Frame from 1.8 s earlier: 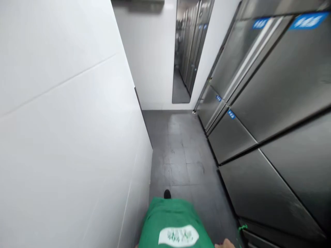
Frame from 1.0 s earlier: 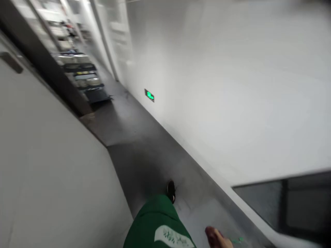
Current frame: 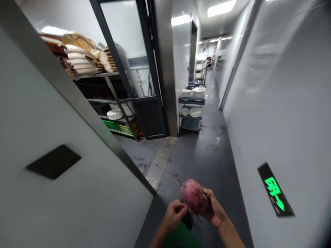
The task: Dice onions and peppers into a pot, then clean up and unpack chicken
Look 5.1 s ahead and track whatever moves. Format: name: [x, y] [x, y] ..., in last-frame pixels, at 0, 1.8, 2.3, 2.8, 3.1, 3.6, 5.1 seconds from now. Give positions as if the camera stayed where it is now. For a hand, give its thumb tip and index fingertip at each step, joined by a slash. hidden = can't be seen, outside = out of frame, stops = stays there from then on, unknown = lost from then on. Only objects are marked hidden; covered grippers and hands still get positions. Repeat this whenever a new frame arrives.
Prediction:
red onion: [195, 196] [83, 111] [62, 111] [47, 107] [40, 107] [31, 106] [8, 115]
green plastic scrap: [198, 216] hidden hidden [32, 116] [21, 116] hidden hidden
right hand: [200, 190]/[195, 193] [83, 109]/[83, 112] [61, 109]/[63, 112] [47, 106]/[48, 107] [40, 105]/[40, 107] [31, 104]/[31, 106] unknown

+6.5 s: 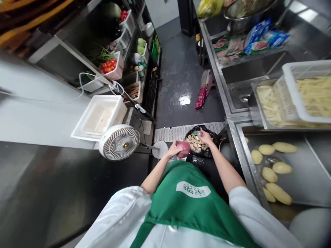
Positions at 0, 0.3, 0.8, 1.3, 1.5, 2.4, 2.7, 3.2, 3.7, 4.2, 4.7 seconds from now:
red onion: [183, 149] [181, 146] [186, 143] [268, 193] outside outside outside outside outside outside outside
left hand: [184, 149]/[180, 141] [179, 139]/[182, 141] [185, 138]/[188, 141] unknown
right hand: [196, 135]/[197, 132] [201, 131]/[200, 131] [206, 143]/[207, 141] outside outside outside outside outside outside outside outside

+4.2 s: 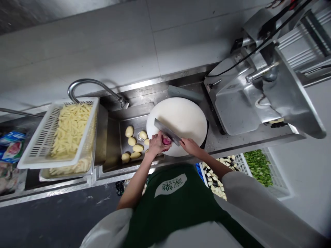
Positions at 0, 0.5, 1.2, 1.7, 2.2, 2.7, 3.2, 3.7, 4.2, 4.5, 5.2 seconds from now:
red onion: [165, 140] [160, 137] [159, 140] [161, 141] [157, 144] [161, 142] stops
black-handled cleaver: [168, 132] [177, 129] [172, 138] [159, 129] [160, 128] [169, 128] [158, 135] [158, 136] [158, 134] [161, 139] [159, 137]
left hand: [170, 146]/[163, 132] [164, 144]/[160, 129] [163, 144]/[155, 136] [164, 146]/[157, 137] [160, 150]/[155, 136] [164, 146]/[158, 141] [155, 150]/[153, 147] [158, 146]/[159, 145] [156, 146]/[157, 145] [156, 124]/[157, 121] [152, 136]/[150, 131]
right hand: [180, 142]/[181, 143] [187, 141]/[188, 143] [186, 151]/[188, 153] [171, 139]/[173, 142] [173, 137]/[174, 138] [181, 141]/[182, 141] [173, 153]/[175, 153] [171, 155]/[173, 153] [169, 152]/[171, 151] [169, 152]/[172, 150] [169, 151]/[170, 147]

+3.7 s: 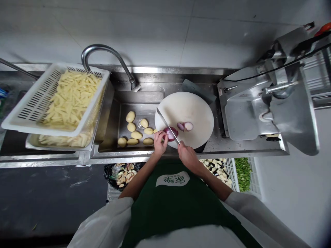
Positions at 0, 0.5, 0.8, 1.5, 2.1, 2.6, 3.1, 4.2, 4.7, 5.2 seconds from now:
red onion: [170, 134] [170, 134] [169, 134] [169, 134] [172, 132] [138, 166] [122, 208] [113, 207] [123, 182] [121, 184]
black-handled cleaver: [168, 126] [167, 124] [170, 130] [165, 128] [201, 115] stops
onion end slice: [189, 126] [189, 126] [189, 126] [189, 126] [189, 126] hidden hidden hidden hidden [116, 159]
onion end slice: [181, 126] [181, 126] [181, 126] [181, 126] [181, 126] [180, 126] hidden [153, 136] [122, 176] [122, 176]
left hand: [167, 136]/[167, 135] [166, 135]/[166, 135] [174, 113]/[176, 110] [163, 124]/[162, 120] [178, 137]/[175, 128] [132, 165]/[133, 159] [107, 222]/[114, 207] [100, 211]/[106, 205] [113, 183]/[119, 179] [112, 185]/[116, 183]
right hand: [179, 146]/[180, 145] [176, 144]/[177, 144] [176, 144]/[177, 143] [174, 143]/[175, 140] [207, 133]/[210, 133] [180, 127]/[183, 122] [140, 162]/[136, 162] [151, 138]/[150, 136] [151, 138]/[152, 136] [119, 160]/[119, 154]

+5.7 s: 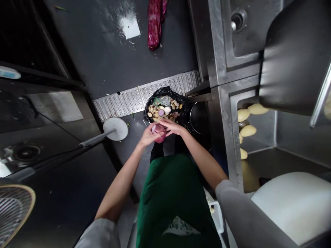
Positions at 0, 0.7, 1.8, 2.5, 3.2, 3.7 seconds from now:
red onion: [159, 132] [157, 131] [170, 133] [168, 136] [169, 135] [169, 131]
red onion half: hidden [176, 130] [189, 134] [185, 132] [181, 123] [184, 122]
left hand: [164, 133]/[160, 123] [162, 127]/[161, 125] [179, 133]/[178, 133] [176, 131]/[175, 130] [172, 130]/[172, 130] [172, 126]/[172, 128]
right hand: [159, 122]/[159, 120] [177, 121]/[175, 122] [184, 127]/[183, 127] [183, 119]/[185, 122] [175, 129]/[180, 113] [180, 125]/[180, 114]

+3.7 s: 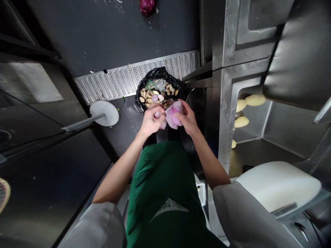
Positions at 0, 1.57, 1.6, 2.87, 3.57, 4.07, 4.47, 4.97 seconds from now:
red onion: [160, 119] [161, 112] [161, 112] hidden hidden hidden outside [202, 173]
red onion half: [177, 110] [278, 202] [288, 210] [292, 231] stops
purple onion skin: [171, 118] [176, 104] [176, 104] hidden hidden hidden hidden hidden
right hand: [173, 114]/[174, 101] [259, 197]/[273, 185] [264, 199]/[282, 193] unknown

